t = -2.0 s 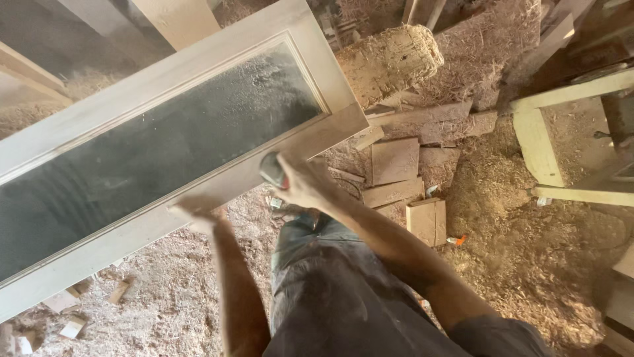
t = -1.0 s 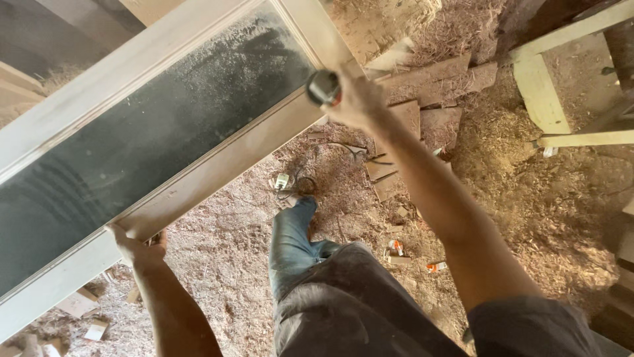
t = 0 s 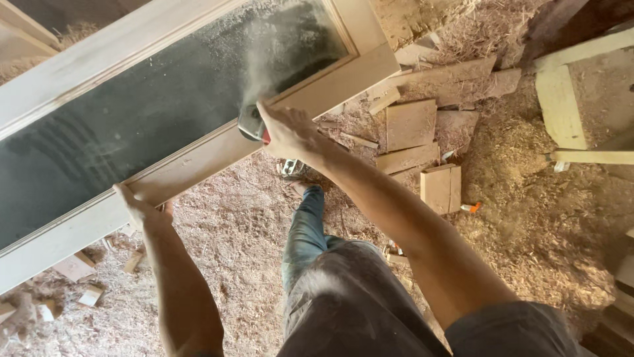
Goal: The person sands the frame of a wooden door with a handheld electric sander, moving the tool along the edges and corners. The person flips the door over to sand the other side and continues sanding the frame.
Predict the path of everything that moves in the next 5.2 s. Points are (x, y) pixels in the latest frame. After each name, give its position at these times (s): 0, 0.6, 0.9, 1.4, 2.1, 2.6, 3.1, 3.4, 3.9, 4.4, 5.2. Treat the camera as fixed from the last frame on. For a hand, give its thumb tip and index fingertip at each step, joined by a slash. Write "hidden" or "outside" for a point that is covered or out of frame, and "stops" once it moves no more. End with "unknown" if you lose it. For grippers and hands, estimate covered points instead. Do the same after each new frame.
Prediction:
handheld electric disc sander: (259, 127) (375, 68) (319, 102) (243, 155) (256, 177) (356, 151) (241, 186) (185, 215) (180, 219) (343, 138) (188, 235)
left hand: (112, 188)/(133, 192) (80, 193)/(102, 201) (86, 188)/(108, 185) (150, 208)/(165, 199) (314, 191)/(299, 179) (399, 179)/(391, 162) (298, 206)/(287, 188) (240, 229)/(239, 216) (237, 223)/(242, 211) (384, 175)/(380, 158) (248, 247)/(239, 235)
right hand: (277, 143)/(268, 111) (371, 94)/(385, 51) (323, 129)/(333, 89) (257, 171)/(256, 138) (266, 195)/(266, 161) (348, 170)/(372, 138) (243, 202)/(252, 165) (191, 230)/(188, 193) (196, 225)/(189, 203) (338, 158)/(361, 123) (172, 256)/(186, 223)

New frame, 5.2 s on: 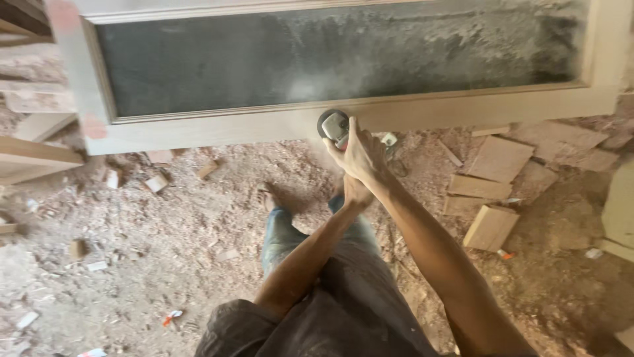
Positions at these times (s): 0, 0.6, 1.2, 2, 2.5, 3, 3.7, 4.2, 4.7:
handheld electric disc sander: (339, 133) (254, 135) (445, 114) (229, 101) (160, 96) (132, 100) (273, 86) (376, 114) (233, 111)
left hand: (383, 171)/(369, 157) (313, 153)/(310, 147) (469, 158)/(450, 143) (271, 124)/(255, 119) (203, 114)/(198, 114) (183, 110)/(183, 114) (319, 118)/(306, 108) (398, 158)/(389, 134) (272, 147)/(257, 132)
right hand: (326, 143)/(352, 120) (254, 146)/(263, 118) (426, 120)/(460, 110) (219, 113)/(237, 87) (154, 112)/(164, 78) (131, 116)/(131, 77) (260, 100)/(279, 67) (356, 126)/(390, 107) (228, 127)/(247, 90)

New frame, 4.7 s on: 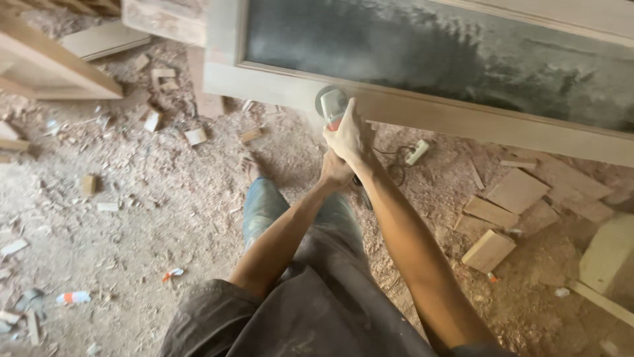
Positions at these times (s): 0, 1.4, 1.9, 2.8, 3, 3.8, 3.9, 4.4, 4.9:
handheld electric disc sander: (334, 112) (267, 103) (379, 131) (476, 137) (372, 109) (253, 98) (256, 95) (256, 48) outside
left hand: (363, 154)/(346, 135) (309, 135)/(302, 128) (412, 172)/(403, 155) (398, 173)/(401, 172) (397, 166)/(397, 153) (309, 104)/(304, 97) (312, 97)/(305, 91) (315, 47)/(310, 44) (322, 1)/(313, 4)
right hand: (328, 126)/(355, 96) (271, 122)/(283, 83) (377, 149)/(403, 120) (462, 153)/(489, 132) (369, 128)/(392, 100) (263, 113)/(256, 73) (268, 106)/(258, 70) (271, 61)/(260, 26) (271, 1)/outside

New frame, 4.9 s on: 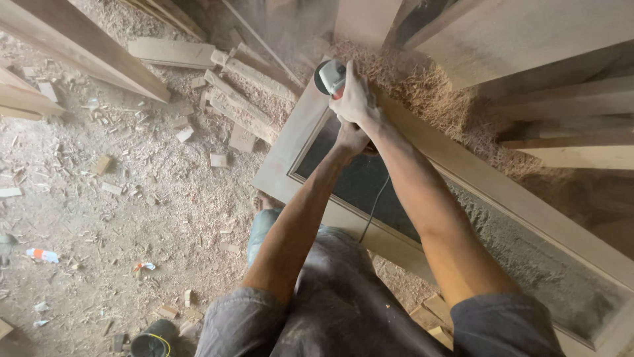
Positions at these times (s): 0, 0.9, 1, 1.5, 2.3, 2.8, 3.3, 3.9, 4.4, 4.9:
handheld electric disc sander: (334, 82) (273, 128) (271, 136) (302, 101) (289, 92) (331, 61) (356, 54) (455, 121) (421, 90) (330, 49)
left hand: (378, 126)/(367, 118) (333, 142)/(326, 135) (330, 150)/(324, 143) (353, 118)/(350, 108) (335, 116)/(331, 106) (372, 104)/(362, 93) (394, 103)/(386, 90) (470, 174)/(466, 165) (431, 135)/(430, 129) (356, 81)/(360, 75)
right hand: (331, 103)/(352, 59) (289, 141)/(284, 114) (288, 149)/(280, 121) (317, 116)/(314, 84) (300, 104)/(304, 83) (335, 82)/(349, 46) (356, 74)/(374, 47) (445, 138)/(482, 121) (410, 109)/(444, 90) (333, 61)/(348, 43)

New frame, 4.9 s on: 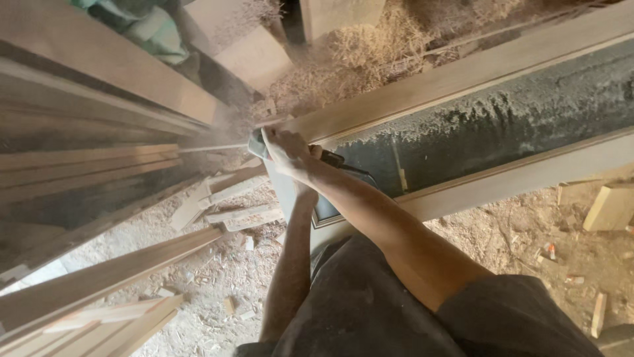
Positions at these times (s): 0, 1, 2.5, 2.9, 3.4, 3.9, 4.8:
handheld electric disc sander: (265, 146) (442, 89) (357, 104) (449, 68) (562, 39) outside (556, 52)
left hand: (302, 148)/(301, 138) (503, 113)/(493, 109) (412, 115)/(402, 114) (509, 99)/(494, 96) (630, 79)/(605, 75) outside (604, 100)/(590, 98)
right hand: (275, 149)/(272, 129) (450, 108)/(464, 79) (367, 109)/(370, 97) (461, 86)/(471, 49) (555, 64)/(597, 18) (632, 53)/outside (560, 79)/(585, 37)

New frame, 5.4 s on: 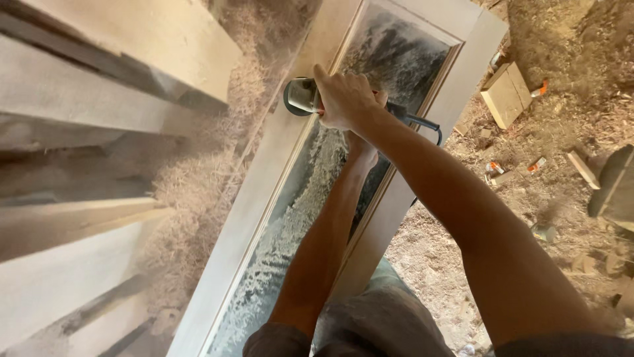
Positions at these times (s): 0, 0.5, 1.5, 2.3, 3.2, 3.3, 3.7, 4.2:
handheld electric disc sander: (309, 98) (352, 38) (319, 92) (302, 50) outside outside (277, 85) outside
left hand: (386, 107)/(379, 102) (426, 61)/(417, 58) (399, 119)/(391, 115) (374, 66)/(370, 66) outside outside (346, 98)/(343, 98) (327, 292)/(321, 277)
right hand: (330, 119)/(323, 74) (372, 58)/(373, 11) (340, 109)/(328, 73) (321, 65)/(313, 19) outside outside (296, 102)/(282, 67) outside

